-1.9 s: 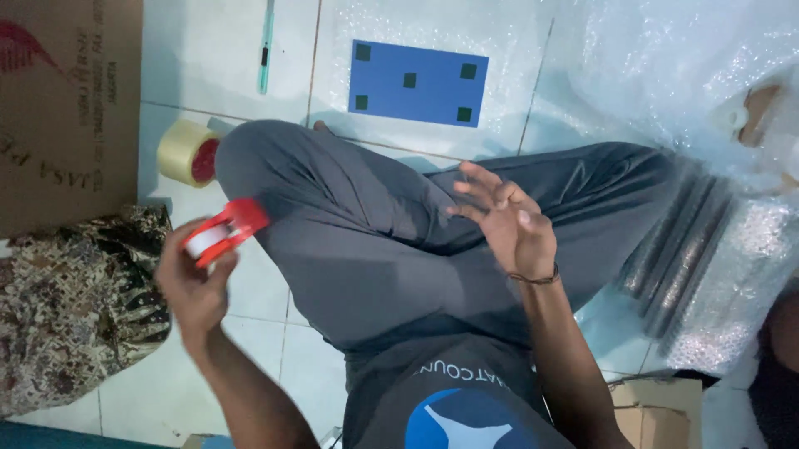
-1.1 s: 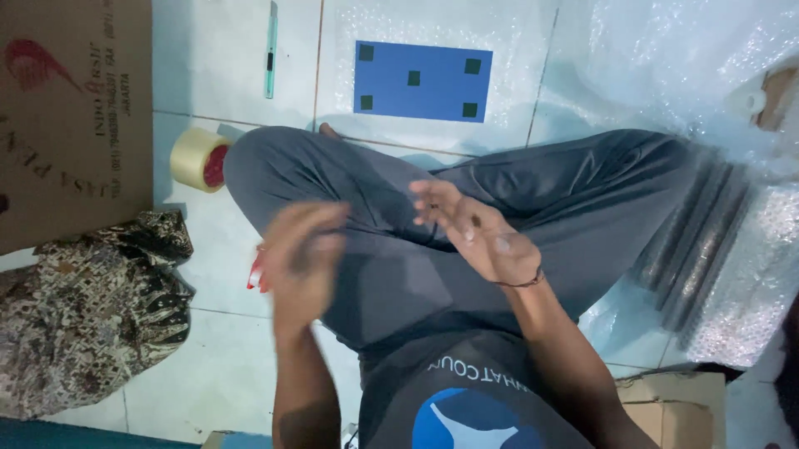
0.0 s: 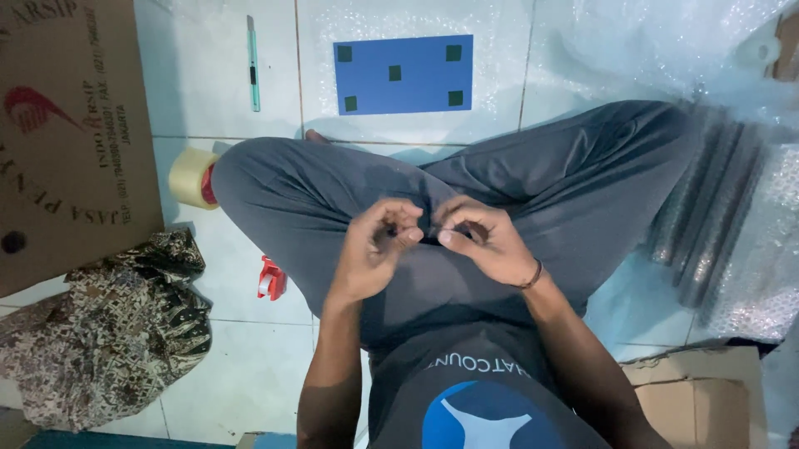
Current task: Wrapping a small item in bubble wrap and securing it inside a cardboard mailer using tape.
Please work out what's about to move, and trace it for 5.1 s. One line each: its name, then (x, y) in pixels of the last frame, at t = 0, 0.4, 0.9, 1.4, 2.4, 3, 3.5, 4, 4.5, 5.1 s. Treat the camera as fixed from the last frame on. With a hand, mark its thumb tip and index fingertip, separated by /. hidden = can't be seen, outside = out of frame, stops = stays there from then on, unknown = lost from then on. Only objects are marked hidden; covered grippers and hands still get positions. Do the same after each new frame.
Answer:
bubble wrap sheet: (406, 60) (406, 60) (411, 50) (415, 37) (411, 46) (411, 38) (410, 32) (408, 32) (414, 27) (410, 6)
small strip of clear tape: (431, 232) (396, 214) (382, 152) (413, 108) (418, 83) (417, 76) (413, 91) hidden hidden hidden
left hand: (420, 226)/(421, 212) (391, 216)/(396, 203) (386, 157)/(392, 128) (408, 120)/(415, 105) (404, 91)/(419, 78) (402, 83)/(416, 65) (407, 87)/(403, 87) (406, 113)/(404, 80) (404, 115)/(411, 68) (380, 116)/(391, 98)
right hand: (441, 236)/(447, 242) (445, 193)/(452, 156) (433, 126)/(436, 113) (443, 95)/(442, 92) (414, 107)/(433, 98) (412, 106)/(431, 99) (409, 107)/(431, 98) (414, 118)/(426, 97) (428, 122)/(432, 84) (449, 138)/(438, 93)

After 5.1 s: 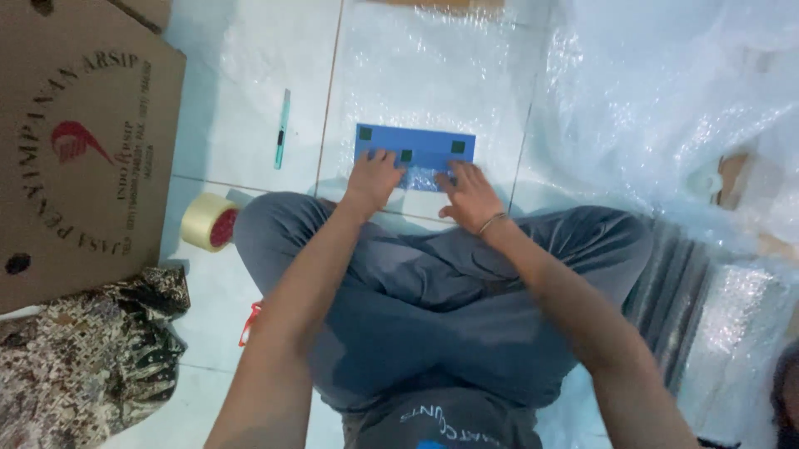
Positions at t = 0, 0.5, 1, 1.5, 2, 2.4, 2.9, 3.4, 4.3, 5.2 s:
red tape dispenser: (251, 323) (251, 323) (251, 323) (251, 323) (251, 323) (251, 323) (251, 323) (251, 323) (252, 304) (423, 217)
blue-backed rectangular mirror: (415, 158) (418, 168) (430, 166) (433, 116) (427, 126) (424, 131) (421, 141) (422, 136) (431, 111) (430, 130)
bubble wrap sheet: (422, 106) (426, 114) (437, 108) (438, 90) (429, 115) (424, 119) (421, 143) (424, 138) (433, 111) (432, 130)
left hand: (384, 187)/(396, 174) (380, 184)/(394, 171) (395, 180)/(396, 177) (393, 100)/(407, 83) (382, 105)/(403, 45) (383, 111)/(395, 43) (381, 147)/(385, 136) (379, 170)/(386, 139) (278, 319)/(245, 296) (415, 230)/(429, 204)
right hand: (442, 213)/(437, 175) (448, 200)/(439, 177) (469, 179)/(461, 169) (465, 101)/(464, 86) (462, 106)/(452, 55) (453, 83)/(450, 34) (469, 139)/(466, 136) (444, 134)/(459, 127) (430, 163)/(445, 128) (439, 224)/(438, 218)

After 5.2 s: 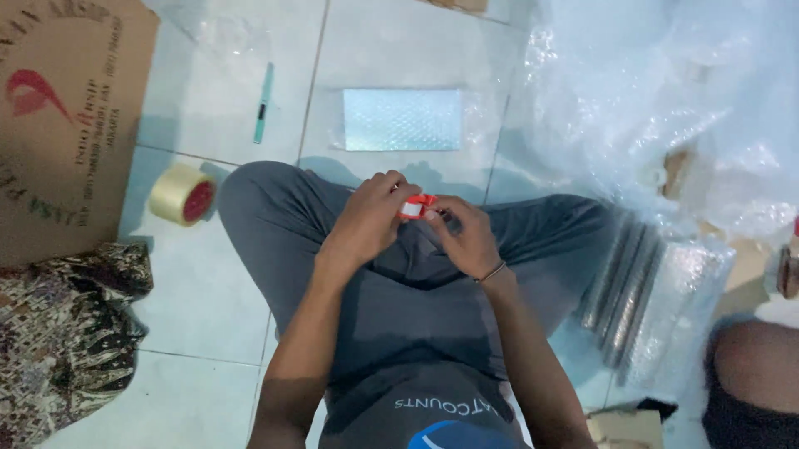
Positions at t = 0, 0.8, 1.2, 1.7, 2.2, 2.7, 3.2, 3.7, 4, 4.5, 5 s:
red tape dispenser: (416, 206) (433, 237) (449, 243) (465, 247) (487, 249) (485, 250) (484, 250) (485, 250) (448, 236) (233, 281) (265, 296)
small strip of clear tape: hidden hidden hidden hidden hidden hidden hidden (493, 266) (496, 264) (456, 261) (447, 260)
left hand: (403, 218)/(419, 192) (415, 242)/(433, 219) (425, 246)/(451, 223) (441, 253)/(463, 231) (465, 253)/(480, 231) (467, 258)/(477, 233) (467, 262)/(476, 234) (467, 263)/(473, 233) (433, 256)/(426, 219) (243, 290)/(211, 283) (275, 300)/(253, 287)
right hand: (428, 212)/(426, 206) (453, 244)/(452, 242) (465, 253)/(462, 256) (478, 258)/(477, 262) (493, 260)/(493, 271) (494, 266)/(492, 274) (495, 268)/(491, 275) (493, 267)/(487, 276) (522, 273)/(502, 271) (459, 266)/(454, 260) (447, 265)/(444, 257)

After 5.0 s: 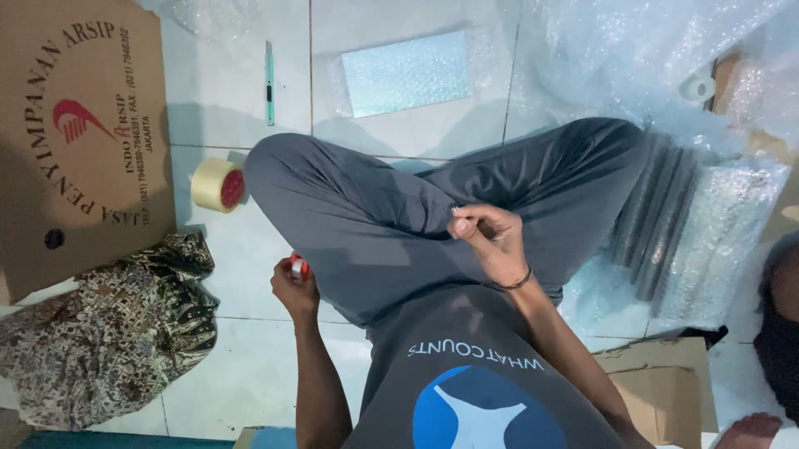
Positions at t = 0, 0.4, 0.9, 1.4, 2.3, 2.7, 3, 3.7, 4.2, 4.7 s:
small strip of clear tape: (457, 216) (456, 225) (459, 235) (448, 227) (425, 168) (412, 117) (412, 114) (413, 105) (418, 100) hidden
left hand: (312, 269)/(291, 260) (301, 225)/(270, 221) (456, 226)/(454, 241) (442, 216)/(442, 235) (418, 160)/(417, 163) (411, 107)/(407, 112) (414, 102)/(405, 107) (407, 95)/(410, 92) (412, 91)/(411, 91) (414, 95)/(409, 92)
right hand: (457, 221)/(454, 213) (459, 227)/(478, 190) (457, 239)/(479, 197) (458, 225)/(456, 208) (427, 170)/(422, 180) (417, 120)/(412, 129) (417, 114)/(413, 120) (416, 104)/(417, 115) (421, 102)/(421, 115) (419, 109)/(421, 135)

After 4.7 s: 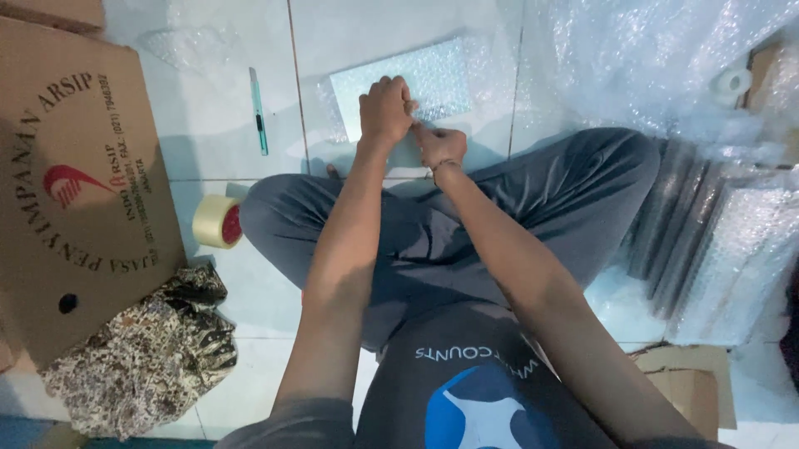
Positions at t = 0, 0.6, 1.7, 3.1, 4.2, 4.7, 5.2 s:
blue-backed rectangular mirror: (401, 89) (401, 89) (402, 88) (446, 103) (441, 105) (431, 115) (431, 115)
bubble wrap sheet: (407, 87) (407, 87) (404, 88) (446, 103) (440, 104) (431, 99) (431, 99)
left hand: (409, 106)/(404, 104) (355, 76)/(345, 76) (369, 132)/(350, 110) (401, 141)/(391, 120) (401, 143)/(382, 122) outside/(316, 9) outside
right hand: (415, 123)/(419, 150) (430, 136)/(428, 150) (436, 146)/(433, 150) (445, 144)/(450, 137) (450, 161)/(460, 120) (406, 69)/(405, 64) (428, 86)/(430, 80)

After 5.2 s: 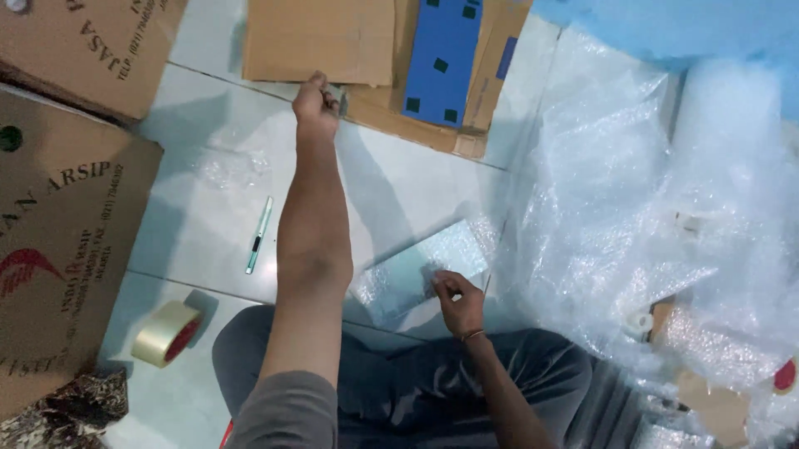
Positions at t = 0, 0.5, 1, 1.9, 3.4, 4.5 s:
blue-backed rectangular mirror: (427, 269) (427, 269) (427, 269) (427, 269) (310, 248) (419, 300)
bubble wrap sheet: (427, 269) (427, 269) (427, 269) (427, 269) (317, 258) (423, 311)
creased brown cardboard sheet: (320, 35) (483, 254) outside (518, 366) (430, 315) (428, 283)
left hand: (317, 75)/(319, 77) (359, 208)/(360, 195) (372, 296)/(382, 294) (374, 290)/(375, 278) (260, 314)/(254, 284) (371, 335)/(367, 288)
right hand: (436, 284)/(438, 277) (531, 262)/(477, 243) (523, 346)/(517, 330) (533, 331)/(530, 313) (455, 321)/(458, 307) (508, 312)/(515, 287)

